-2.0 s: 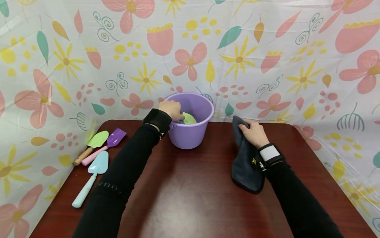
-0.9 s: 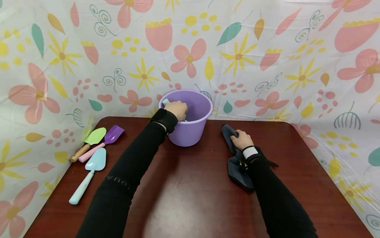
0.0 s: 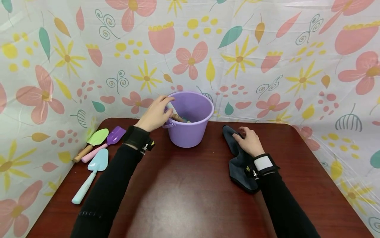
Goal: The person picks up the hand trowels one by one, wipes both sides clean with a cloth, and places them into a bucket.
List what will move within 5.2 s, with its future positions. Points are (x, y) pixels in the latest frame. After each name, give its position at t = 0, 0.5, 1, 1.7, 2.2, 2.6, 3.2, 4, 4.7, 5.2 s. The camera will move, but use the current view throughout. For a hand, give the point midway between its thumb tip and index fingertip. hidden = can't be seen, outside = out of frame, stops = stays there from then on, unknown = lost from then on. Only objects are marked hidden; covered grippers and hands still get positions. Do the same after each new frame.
dark grey and green cloth: (240, 161) (240, 161) (240, 161) (238, 161) (237, 161) (236, 160) (237, 151) (223, 140) (209, 140) (217, 136)
light blue trowel: (93, 174) (93, 174) (93, 174) (93, 172) (95, 172) (97, 169) (128, 151) (183, 123) (202, 118) (201, 126)
left hand: (179, 105) (152, 123) (115, 140) (101, 174) (102, 176) (104, 176) (131, 159) (185, 129) (201, 132) (205, 132)
right hand: (242, 131) (246, 134) (242, 136) (237, 138) (235, 139) (235, 133) (243, 124) (228, 114) (213, 115) (224, 111)

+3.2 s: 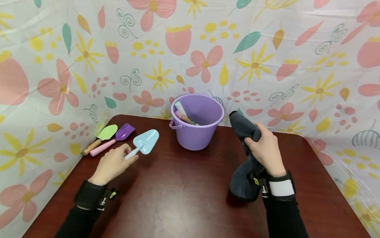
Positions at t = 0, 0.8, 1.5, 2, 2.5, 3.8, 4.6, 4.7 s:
dark grey and green cloth: (247, 157) (236, 145) (220, 145) (228, 140) (237, 138) (221, 148) (230, 149) (232, 148)
light blue trowel: (138, 149) (196, 124) (216, 121) (215, 129) (216, 128) (212, 118) (215, 127) (216, 127)
left hand: (140, 157) (196, 132) (212, 135) (216, 136) (214, 138) (212, 128) (217, 134) (216, 136)
right hand: (255, 130) (242, 119) (225, 119) (237, 116) (250, 114) (223, 124) (235, 121) (238, 120)

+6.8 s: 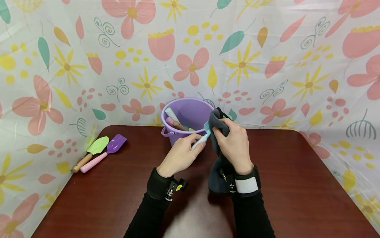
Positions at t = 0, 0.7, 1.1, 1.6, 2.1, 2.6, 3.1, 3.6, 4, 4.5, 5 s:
dark grey and green cloth: (219, 152) (234, 146) (238, 145) (226, 151) (224, 152) (227, 148) (235, 143) (235, 143) (227, 148) (222, 150) (224, 148)
light blue trowel: (206, 136) (209, 135) (213, 134) (215, 133) (215, 134) (214, 136) (212, 138) (211, 137) (213, 134) (217, 140) (217, 144)
left hand: (210, 144) (210, 145) (211, 145) (213, 146) (211, 146) (209, 148) (208, 148) (207, 147) (209, 145) (214, 150) (213, 152)
right hand: (221, 124) (244, 118) (251, 118) (237, 124) (236, 120) (243, 119) (251, 113) (250, 114) (242, 119) (240, 117) (243, 116)

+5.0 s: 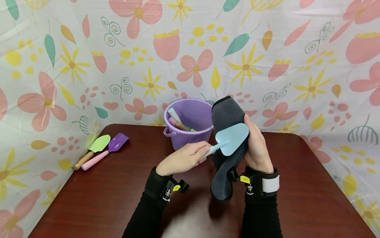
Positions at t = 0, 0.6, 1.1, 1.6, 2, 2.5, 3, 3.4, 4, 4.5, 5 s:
dark grey and green cloth: (227, 149) (234, 147) (236, 145) (229, 149) (224, 151) (223, 150) (233, 146) (239, 144) (255, 131) (270, 143) (268, 161)
light blue trowel: (220, 145) (218, 144) (217, 141) (212, 129) (212, 129) (213, 132) (211, 135) (208, 134) (199, 122) (197, 118) (191, 125)
left hand: (216, 153) (214, 151) (213, 148) (211, 140) (212, 138) (211, 143) (207, 144) (204, 143) (202, 131) (196, 123) (191, 125)
right hand: (246, 118) (251, 118) (252, 117) (241, 121) (240, 114) (241, 118) (251, 114) (256, 113) (263, 101) (264, 111) (258, 130)

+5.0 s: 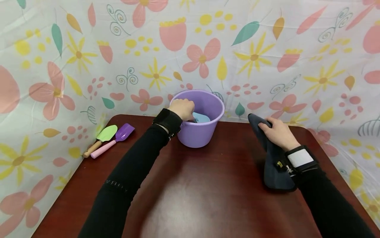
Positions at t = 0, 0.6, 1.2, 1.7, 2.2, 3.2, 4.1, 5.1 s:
dark grey and green cloth: (274, 155) (263, 168) (259, 169) (261, 170) (261, 170) (261, 170) (258, 167) (254, 150)
purple trowel with pink handle: (115, 141) (115, 141) (115, 141) (115, 141) (115, 141) (115, 141) (118, 144) (137, 129)
left hand: (197, 117) (200, 120) (204, 122) (200, 112) (190, 114) (132, 134) (120, 148) (138, 131)
right hand: (265, 123) (251, 139) (247, 142) (252, 140) (262, 144) (255, 148) (251, 146) (257, 125)

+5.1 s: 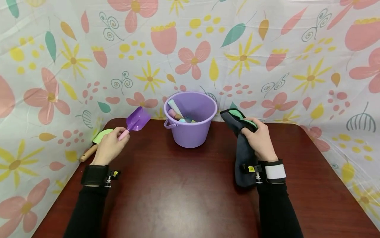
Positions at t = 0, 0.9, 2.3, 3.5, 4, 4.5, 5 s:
dark grey and green cloth: (244, 147) (239, 132) (219, 142) (238, 135) (224, 140) (219, 141) (228, 140)
purple trowel with pink handle: (129, 129) (181, 117) (192, 127) (195, 124) (196, 125) (194, 127) (198, 126)
left hand: (133, 133) (183, 127) (198, 136) (196, 135) (199, 136) stops
right hand: (248, 123) (244, 114) (220, 125) (241, 119) (227, 125) (221, 126) (232, 121)

